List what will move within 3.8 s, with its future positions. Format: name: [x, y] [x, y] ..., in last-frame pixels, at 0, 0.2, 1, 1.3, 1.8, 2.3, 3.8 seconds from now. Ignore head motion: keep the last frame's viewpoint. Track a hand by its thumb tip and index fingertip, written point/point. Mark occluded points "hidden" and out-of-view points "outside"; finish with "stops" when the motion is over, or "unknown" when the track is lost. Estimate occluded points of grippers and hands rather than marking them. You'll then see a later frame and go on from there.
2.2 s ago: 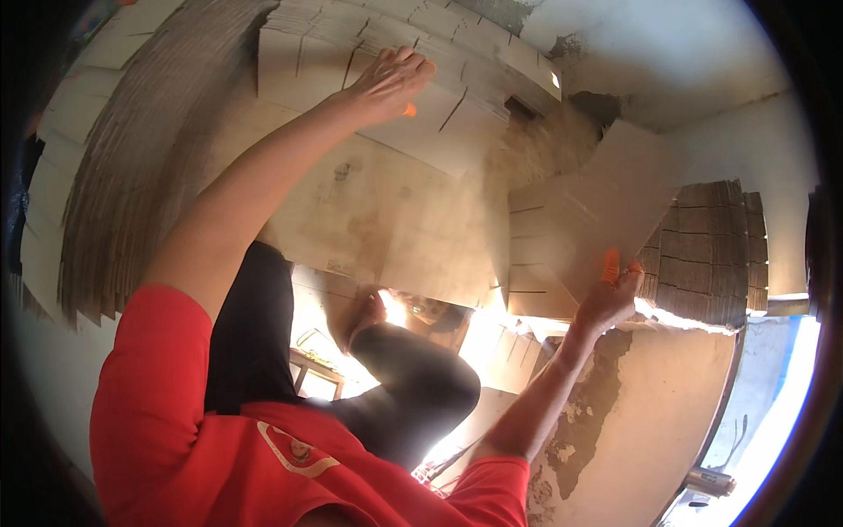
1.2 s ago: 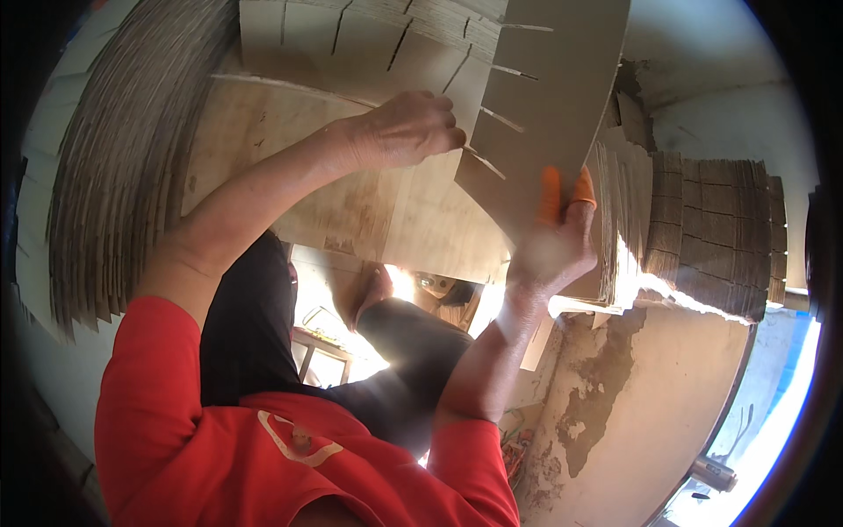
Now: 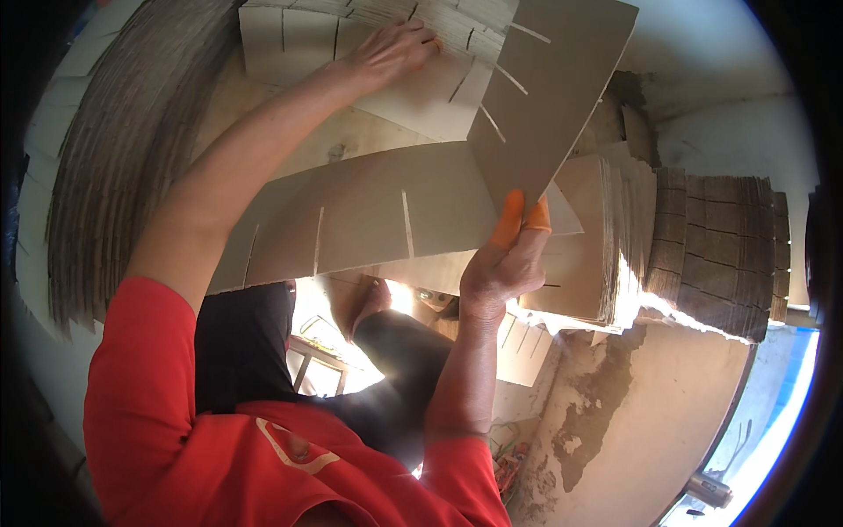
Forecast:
short slotted cardboard divider: [543, 103] [546, 100] [540, 109] [534, 106] [518, 123] [524, 133] [527, 141]
long slotted cardboard strip: [369, 211] [367, 214] [369, 224] [362, 228] [365, 231] [368, 226] [353, 301]
long slotted cardboard strip: [369, 72] [356, 73] [360, 73] [351, 75] [355, 97] [375, 184] [355, 245]
long slotted cardboard strip: hidden hidden hidden hidden [360, 54] [360, 54] [340, 91]
left hand: [414, 61]/[429, 49] [420, 79]/[433, 73] [414, 87]/[420, 87] [421, 101]/[427, 102] [441, 135]/[445, 133] [455, 179]/[456, 142] [415, 94]/[433, 97]
right hand: [511, 205]/[543, 187] [511, 202]/[548, 183] [512, 206]/[550, 187] [509, 209]/[545, 189] [503, 211]/[535, 188] [489, 217]/[528, 188] [500, 248]/[542, 221]

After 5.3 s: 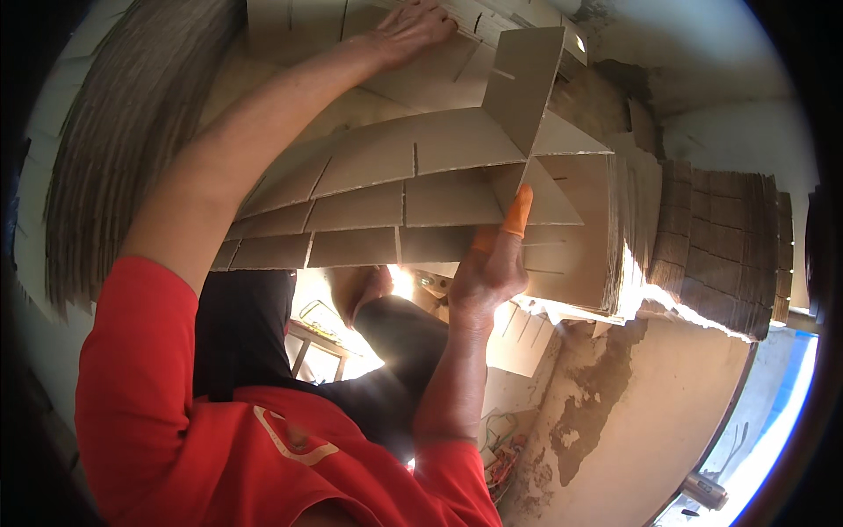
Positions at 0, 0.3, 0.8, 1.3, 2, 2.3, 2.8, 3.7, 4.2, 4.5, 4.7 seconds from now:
short slotted cardboard divider: [518, 119] [509, 116] [503, 132] [494, 151] [478, 198] stops
long slotted cardboard strip: [358, 248] [352, 254] [353, 251] [346, 247] [355, 199] stops
long slotted cardboard strip: [362, 207] [354, 216] [356, 215] [351, 214] [359, 190] [359, 190] [359, 190] [346, 161] stops
long slotted cardboard strip: [375, 155] [365, 160] [366, 167] [363, 173] [364, 149] [369, 140] [371, 126] [370, 109] stops
long slotted cardboard strip: [382, 63] [358, 40] [358, 56] [359, 71] [371, 72] stops
short slotted cardboard divider: hidden hidden hidden [579, 247] [579, 247] [571, 233] [575, 219] [490, 165] [442, 161] [433, 160] [437, 149]
left hand: [425, 38]/[440, 28] [433, 43]/[441, 41] [438, 67]/[443, 68] [443, 89]/[445, 81] [354, 114]/[362, 73] [277, 136]/[290, 112] [301, 112]/[313, 85] [301, 142]/[304, 119] [307, 142]/[316, 118] [309, 136]/[316, 116] [311, 134]/[314, 117]
right hand: [491, 224]/[524, 191] [490, 226]/[523, 191] [492, 238]/[523, 196] [491, 240]/[520, 196] [522, 215]/[535, 200] [592, 261]/[624, 251] [602, 254]/[616, 259] [580, 220]/[618, 168] [534, 207]/[574, 155] [526, 212]/[572, 148] [520, 207]/[562, 146]

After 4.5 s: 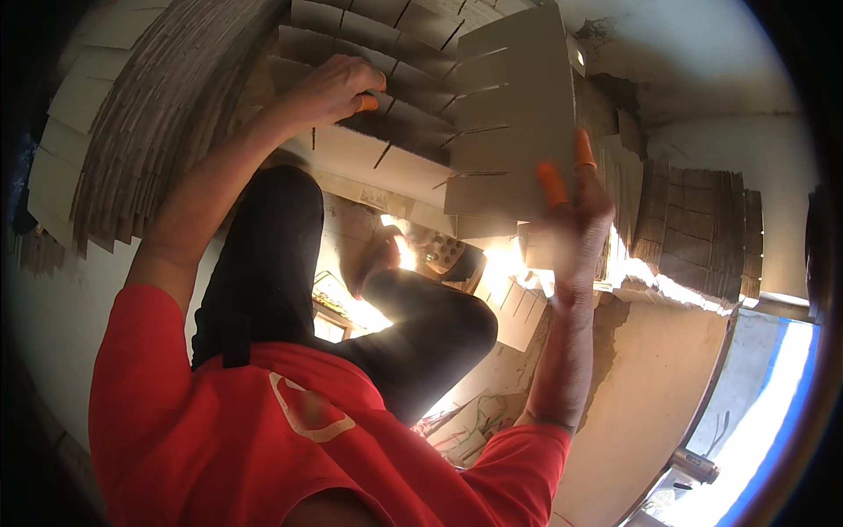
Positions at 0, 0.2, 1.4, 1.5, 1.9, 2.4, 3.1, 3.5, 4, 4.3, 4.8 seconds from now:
long slotted cardboard strip: [389, 162] [389, 162] [389, 162] [389, 162] [389, 162] [389, 162] [374, 154] stops
long slotted cardboard strip: [398, 128] [399, 126] [406, 124] [409, 124] [364, 104] stops
short slotted cardboard divider: [514, 116] [511, 113] [458, 119] [452, 124] [421, 198] stops
short slotted cardboard divider: hidden hidden [572, 201] [572, 201] [564, 208] [629, 183] [457, 90] [451, 81] [442, 79] [428, 74] [422, 70]
left hand: [367, 105]/[375, 89] [368, 104]/[372, 90] [371, 98]/[374, 87] [373, 99]/[375, 87] [329, 91]/[340, 63] [322, 101]/[322, 74] [351, 135]/[354, 123] [353, 131]/[357, 120] [356, 130]/[359, 119] stops
right hand: [550, 168]/[580, 130] [544, 166]/[573, 129] [476, 174]/[474, 138] [459, 183]/[459, 149] [589, 230]/[614, 220] [623, 230]/[636, 242] [510, 128]/[545, 76] [505, 118]/[534, 65] [495, 121]/[522, 70] [477, 102]/[494, 50] [472, 109]/[483, 54]

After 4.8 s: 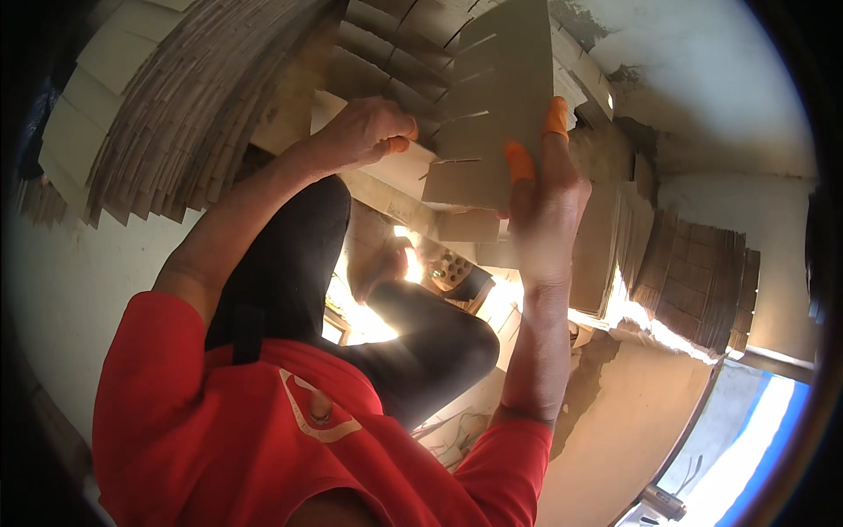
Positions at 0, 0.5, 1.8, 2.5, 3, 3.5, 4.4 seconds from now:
long slotted cardboard strip: [408, 167] [408, 160] [456, 195] stops
long slotted cardboard strip: [419, 42] [419, 42] [428, 65] [477, 92] stops
short slotted cardboard divider: [490, 108] [464, 108] [442, 120] [442, 145] stops
short slotted cardboard divider: hidden [585, 246] [585, 246] [582, 248] [594, 245] [603, 242] [623, 150]
left hand: [405, 144]/[407, 137] [405, 142]/[408, 134] [416, 38]/[434, 41] [330, 89]/[349, 67] [326, 107]/[342, 87] [332, 110]/[343, 90] [355, 127]/[370, 96]
right hand: [523, 151]/[543, 101] [476, 150]/[494, 113] [445, 193]/[461, 142] [588, 282]/[606, 283] [611, 272]/[609, 277] [625, 269]/[618, 287] [639, 216]/[663, 205]

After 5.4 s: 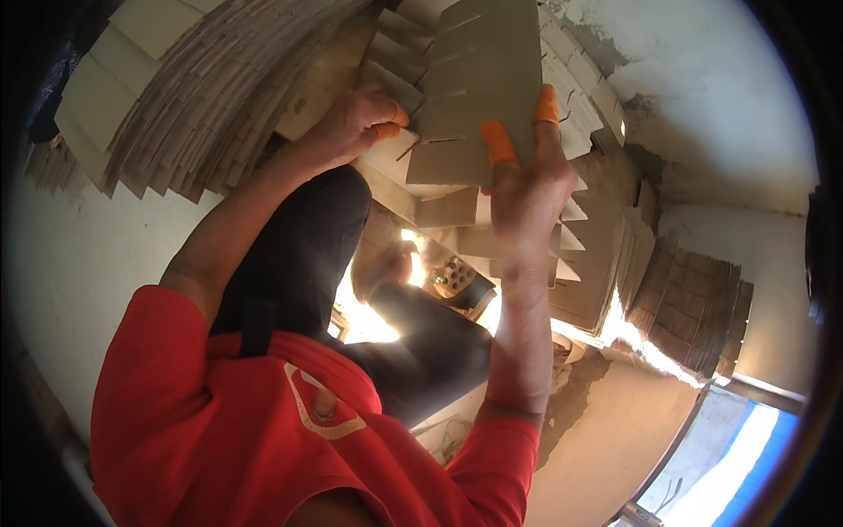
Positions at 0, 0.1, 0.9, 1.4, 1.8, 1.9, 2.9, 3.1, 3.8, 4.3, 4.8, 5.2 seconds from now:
short slotted cardboard divider: [551, 221] [551, 221] [551, 221] [541, 206] hidden hidden hidden hidden hidden hidden hidden hidden
long slotted cardboard strip: [395, 155] [392, 156] [420, 185] [453, 178] hidden hidden hidden hidden hidden hidden hidden hidden
short slotted cardboard divider: [477, 241] [477, 241] [477, 241] [524, 191] hidden hidden hidden hidden hidden hidden hidden hidden
short slotted cardboard divider: [450, 207] [450, 207] [450, 207] [486, 163] hidden hidden hidden hidden hidden hidden hidden hidden
short slotted cardboard divider: [481, 95] [475, 93] [430, 108] [428, 131] hidden hidden hidden hidden hidden hidden hidden hidden
short slotted cardboard divider: hidden hidden hidden hidden [589, 249] [589, 249] [580, 249] [583, 260] [644, 194] [623, 177] [596, 159] [591, 160]
long slotted cardboard strip: hidden hidden hidden hidden hidden hidden [507, 88] [507, 88] [504, 94] [490, 96] [498, 126] [503, 145]
left hand: [392, 130]/[400, 124] [394, 131]/[401, 124] [401, 131]/[408, 123] [411, 129]/[447, 98] [438, 97]/[456, 89] [452, 93]/[467, 88] outside outside [527, 84]/[538, 82] [528, 135]/[532, 137] [542, 182]/[549, 182] [540, 196]/[551, 195]
right hand: [498, 129]/[541, 90] [493, 131]/[535, 89] [434, 139]/[438, 111] [548, 139]/[596, 139] [492, 184]/[503, 175] [505, 187]/[516, 176] [588, 287]/[606, 286] [601, 288]/[609, 296] [634, 249]/[638, 248] [605, 226]/[627, 224] [563, 211]/[590, 201] [560, 215]/[603, 201]

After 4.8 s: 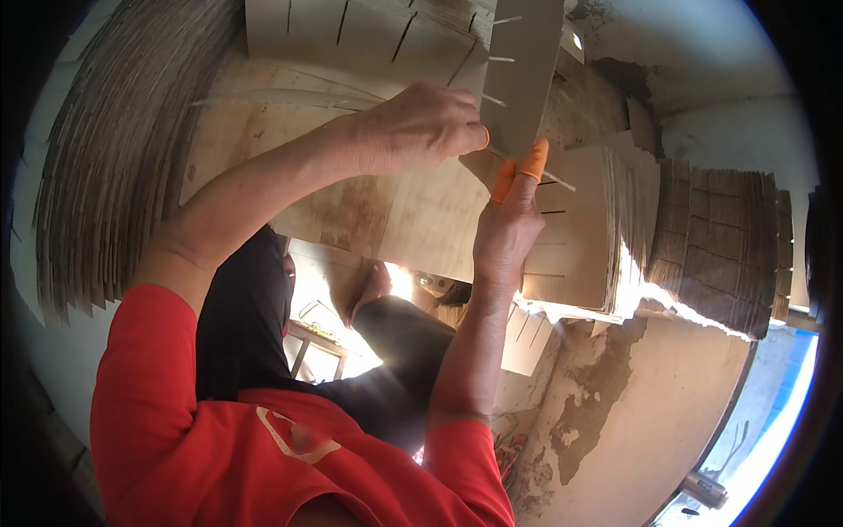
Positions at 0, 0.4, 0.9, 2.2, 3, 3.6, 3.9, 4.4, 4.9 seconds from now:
long slotted cardboard strip: [349, 105] [356, 128] [370, 170] [368, 193] [358, 202] [360, 215] [358, 217] [359, 218] [354, 245]
long slotted cardboard strip: [369, 40] [369, 40] [377, 58] [355, 77] [364, 150] [356, 153] [358, 156] [359, 161] [349, 199]
long slotted cardboard strip: hidden hidden hidden [368, 32] [373, 58] [373, 61] [364, 56] [350, 36] [342, 69]
left hand: [451, 147]/[459, 143] [451, 167]/[461, 161] [434, 49]/[447, 22] [448, 100]/[460, 100] [417, 38]/[431, 18] [423, 30]/[442, 20] [424, 38]/[437, 33] [435, 49]/[442, 48] [431, 79]/[443, 77]
right hand: [503, 172]/[535, 146] [499, 179]/[551, 140] [483, 194]/[538, 153] [497, 204]/[547, 158] [486, 204]/[540, 163] [490, 203]/[544, 166] [488, 199]/[543, 169] [487, 200]/[539, 169] [499, 249]/[544, 202]

